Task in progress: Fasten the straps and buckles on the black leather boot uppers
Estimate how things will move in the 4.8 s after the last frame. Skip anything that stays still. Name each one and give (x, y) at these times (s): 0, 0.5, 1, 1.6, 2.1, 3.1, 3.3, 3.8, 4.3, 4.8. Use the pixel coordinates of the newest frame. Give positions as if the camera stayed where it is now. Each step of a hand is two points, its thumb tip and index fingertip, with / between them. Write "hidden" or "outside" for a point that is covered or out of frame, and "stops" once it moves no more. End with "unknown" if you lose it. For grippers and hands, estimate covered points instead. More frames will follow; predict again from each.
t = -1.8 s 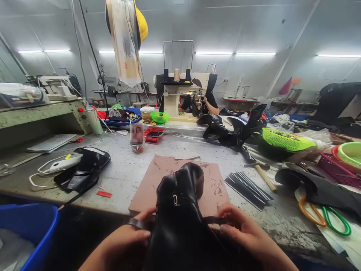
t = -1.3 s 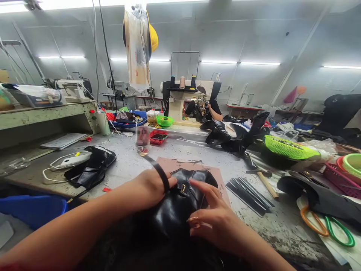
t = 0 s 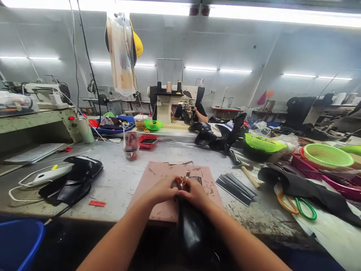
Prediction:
black leather boot upper with strap and gold buckle: (195, 222) (194, 219) (197, 212) (200, 216) (206, 212) (202, 214) (202, 214) (200, 212) stops
left hand: (175, 190)/(183, 183) (189, 182)/(189, 173) (187, 181)/(185, 176) (206, 184)/(206, 183) (199, 191)/(201, 190) (202, 194)/(200, 190) (202, 195)/(199, 192) (201, 196)/(197, 192) (204, 197)/(199, 193) (200, 194)/(195, 191)
right hand: (177, 188)/(177, 183) (195, 172)/(199, 154) (195, 188)/(192, 183) (206, 181)/(203, 176) (218, 177)/(213, 188) (214, 190)/(212, 190) (218, 191)/(214, 190) (208, 186)/(203, 184) (208, 192)/(199, 185) (207, 192)/(202, 189)

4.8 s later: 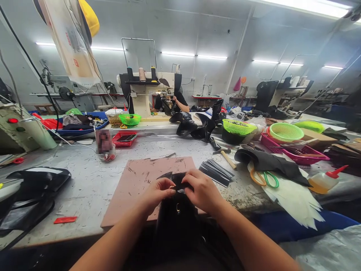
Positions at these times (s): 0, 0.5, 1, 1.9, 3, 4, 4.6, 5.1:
left hand: (178, 192)/(175, 188) (178, 194)/(176, 190) (179, 192)/(175, 188) (181, 195)/(179, 193) (182, 200)/(182, 197) (182, 201)/(183, 199) (182, 201)/(182, 197) (181, 201)/(180, 196)
right hand: (187, 187)/(182, 185) (181, 195)/(182, 194) (182, 191)/(173, 185) (183, 181)/(181, 180) (184, 186)/(185, 182) (186, 198)/(183, 193) (186, 199)/(186, 197) (187, 202)/(185, 200)

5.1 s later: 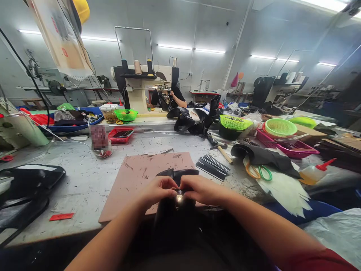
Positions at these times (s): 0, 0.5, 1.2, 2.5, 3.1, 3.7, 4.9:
black leather boot upper with strap and gold buckle: (177, 211) (177, 214) (178, 216) (179, 216) (176, 212) (177, 218) (178, 221)
left hand: (179, 196)/(177, 191) (178, 199)/(179, 196) (181, 204)/(180, 201) (182, 205)/(180, 200) (178, 199)/(177, 192) (177, 211)/(180, 199) (175, 215)/(176, 209)
right hand: (184, 197)/(182, 195) (185, 194)/(181, 194) (185, 200)/(186, 202) (188, 199)/(186, 200) (184, 196)/(181, 192) (187, 202)/(186, 199) (186, 208)/(186, 207)

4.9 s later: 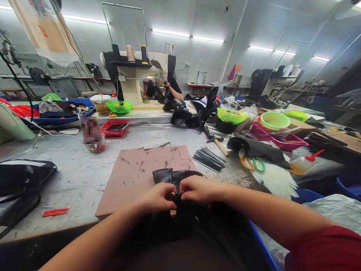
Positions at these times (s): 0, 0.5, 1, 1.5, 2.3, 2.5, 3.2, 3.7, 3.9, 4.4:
black leather boot upper with strap and gold buckle: (176, 213) (175, 214) (175, 215) (178, 213) (179, 211) (178, 212) (175, 201) (177, 192) (179, 170) (157, 174)
left hand: (173, 208)/(174, 202) (176, 209)/(180, 203) (176, 209)/(177, 203) (180, 204)/(175, 209) (181, 199)/(178, 202) (180, 200)/(178, 203) (175, 177)/(171, 178) (172, 169)/(170, 172) (165, 163)/(167, 158) (128, 164)/(133, 165)
right hand: (183, 200)/(183, 199) (181, 205)/(174, 196) (180, 199)/(174, 197) (183, 196)/(184, 203) (188, 203)/(185, 203) (188, 203)/(187, 203) (182, 169)/(181, 162) (198, 191)/(182, 201) (200, 156)/(192, 157) (172, 182)/(167, 176)

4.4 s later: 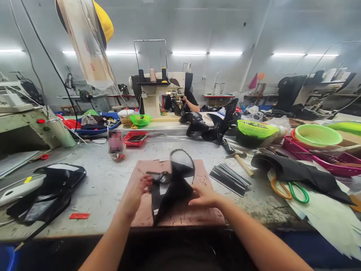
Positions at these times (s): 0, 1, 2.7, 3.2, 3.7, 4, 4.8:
black leather boot upper with strap and gold buckle: (172, 190) (181, 194) (163, 181) (166, 199) (179, 199) (178, 213) (181, 230)
left hand: (144, 177)/(149, 176) (168, 217)/(172, 216) unknown
right hand: (187, 200)/(182, 193) (215, 178)/(214, 176) (190, 189)/(179, 178) (188, 183)/(185, 181) (195, 196)/(194, 194) (199, 197)/(194, 196) (197, 212)/(195, 206)

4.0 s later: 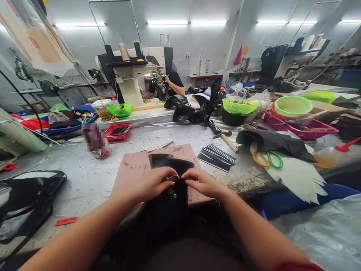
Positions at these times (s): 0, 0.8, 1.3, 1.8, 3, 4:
black leather boot upper with strap and gold buckle: (166, 202) (169, 218) (171, 222) (169, 223) (169, 230) (169, 219)
left hand: (172, 182)/(177, 177) (179, 199)/(180, 193) (177, 203)/(176, 194) (171, 206)/(175, 204) (177, 220)/(172, 218) (178, 195)/(177, 195)
right hand: (186, 183)/(181, 183) (184, 198)/(182, 193) (185, 199)/(182, 196) (187, 204)/(183, 203) (182, 211)/(183, 201) (183, 188)/(187, 196)

